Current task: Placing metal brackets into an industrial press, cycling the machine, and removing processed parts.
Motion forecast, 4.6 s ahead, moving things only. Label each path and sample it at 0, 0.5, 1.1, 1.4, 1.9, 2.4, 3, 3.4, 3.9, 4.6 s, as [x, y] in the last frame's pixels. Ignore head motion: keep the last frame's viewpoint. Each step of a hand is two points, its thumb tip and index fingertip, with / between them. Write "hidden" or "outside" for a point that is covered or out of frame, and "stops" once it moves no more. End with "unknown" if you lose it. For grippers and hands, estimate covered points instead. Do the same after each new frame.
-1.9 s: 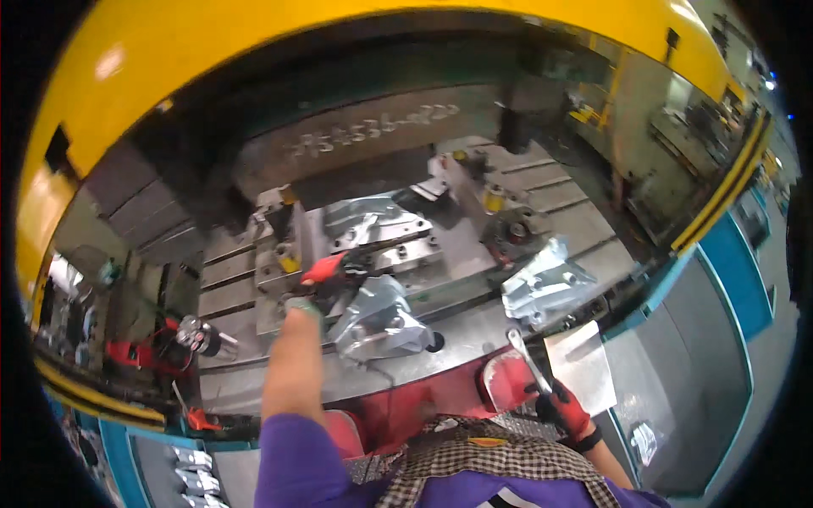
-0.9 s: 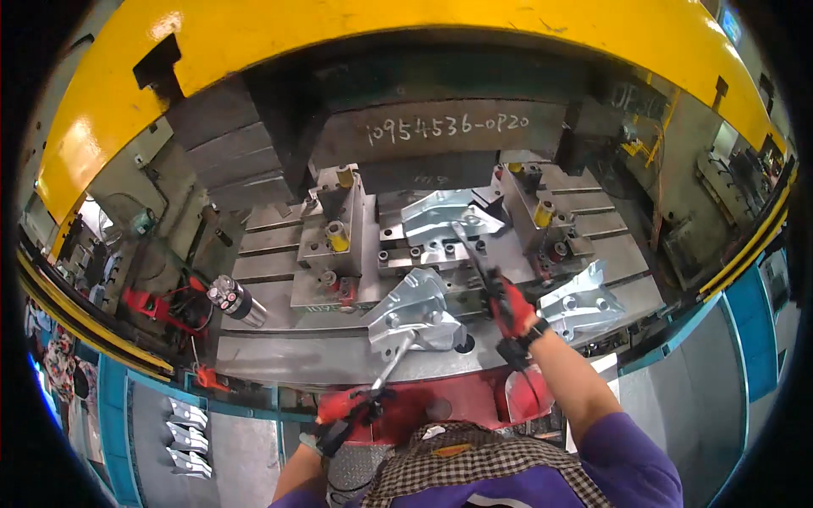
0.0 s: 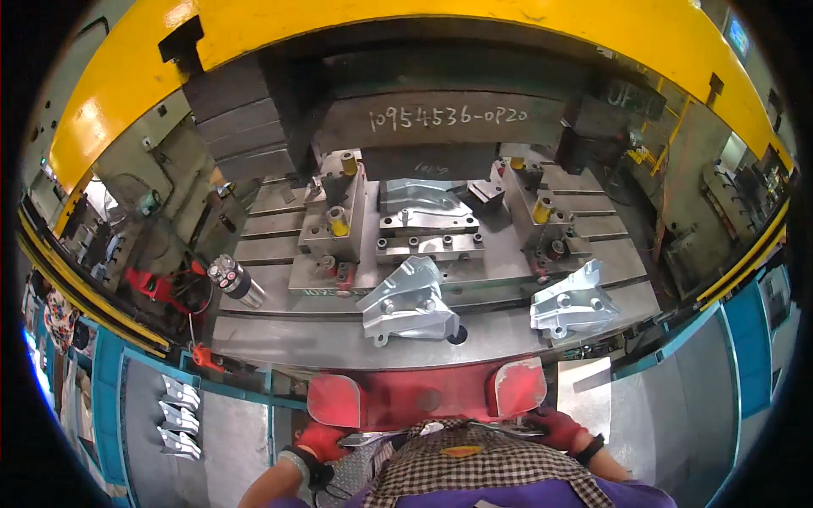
metal tongs with red handles: [365, 438] [366, 435] [370, 432] [373, 399] [417, 229] [381, 303] [375, 350] [371, 418] [367, 437] [364, 437]
metal tongs with red handles: [504, 427] [494, 423] [491, 420] [494, 421] [549, 388] [594, 350] [452, 238] [462, 239] [497, 427] [485, 423]
stamped silver metal bracket: [420, 198] [420, 198] [420, 198] [420, 198] [441, 201] [437, 240] [406, 295] [411, 306] stops
stamped silver metal bracket: [573, 302] [573, 302] [573, 302] [573, 302] [573, 302] [578, 301] [430, 205] [420, 201] stops
left hand: [351, 453]/[357, 430] [348, 448]/[353, 425] [354, 445]/[358, 420] [350, 414]/[358, 393] [410, 244]/[419, 239] [362, 333]/[374, 333] [357, 382]/[372, 379] [347, 442]/[356, 424] stops
right hand: [530, 441]/[526, 419] [510, 432]/[507, 414] [509, 428]/[507, 412] [515, 435]/[513, 415] [555, 414]/[547, 408] [607, 363]/[589, 375] [473, 249]/[457, 259] [473, 260]/[470, 258] [517, 441]/[514, 415] [506, 429]/[504, 411]

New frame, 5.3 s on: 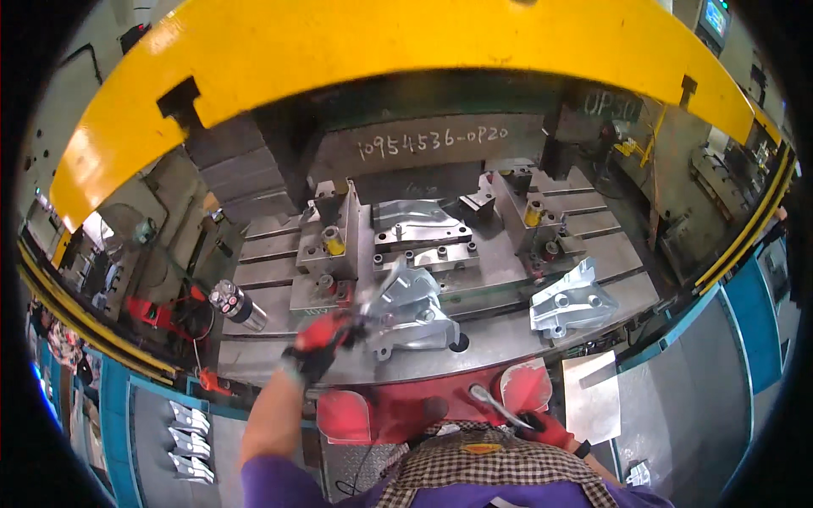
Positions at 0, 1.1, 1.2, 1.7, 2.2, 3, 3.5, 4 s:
metal tongs with red handles: [371, 302] [369, 360] [374, 364] [351, 408] [371, 452] [373, 449] [380, 453] [381, 243]
metal tongs with red handles: [506, 413] [550, 317] [504, 285] [433, 242] [523, 430] [500, 425] [502, 424] [522, 393]
stamped silver metal bracket: [414, 215] [402, 305] [409, 313] stops
stamped silver metal bracket: [572, 301] [519, 270] [475, 239] [405, 217] [418, 210] hidden hidden [404, 215]
left hand: [356, 336]/[367, 319] [357, 395]/[366, 391] [361, 394]/[370, 393] [337, 437]/[345, 434] [355, 468]/[359, 443] [355, 461]/[360, 440] [365, 471]/[364, 449] [361, 270]/[371, 260]
right hand: [520, 432]/[517, 416] [569, 337]/[558, 342] [527, 309]/[515, 316] [438, 250]/[447, 255] [543, 442]/[535, 421] [520, 429]/[516, 409] [527, 436]/[522, 415] [533, 419]/[526, 408]

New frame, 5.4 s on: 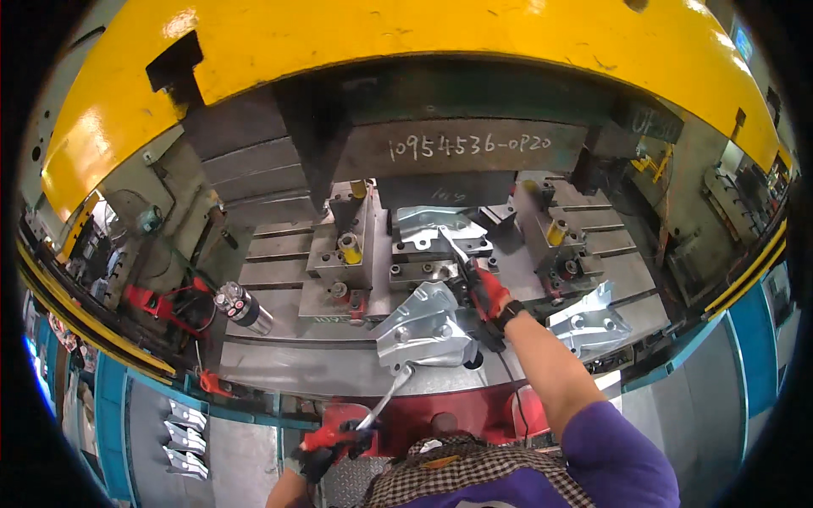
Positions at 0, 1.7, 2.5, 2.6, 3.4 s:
metal tongs with red handles: [379, 406] [380, 459] [365, 338] [368, 323] [425, 264]
metal tongs with red handles: [460, 257] [507, 441] [736, 190] [734, 184] [670, 358]
left hand: [357, 442]/[370, 430] [368, 473]/[372, 450] [351, 379]/[358, 368] [356, 362]/[363, 346] [404, 287]/[418, 285]
right hand: [473, 258]/[459, 276] [527, 446]/[524, 430] [726, 230]/[712, 203] [727, 225]/[716, 201] [676, 358]/[670, 332]

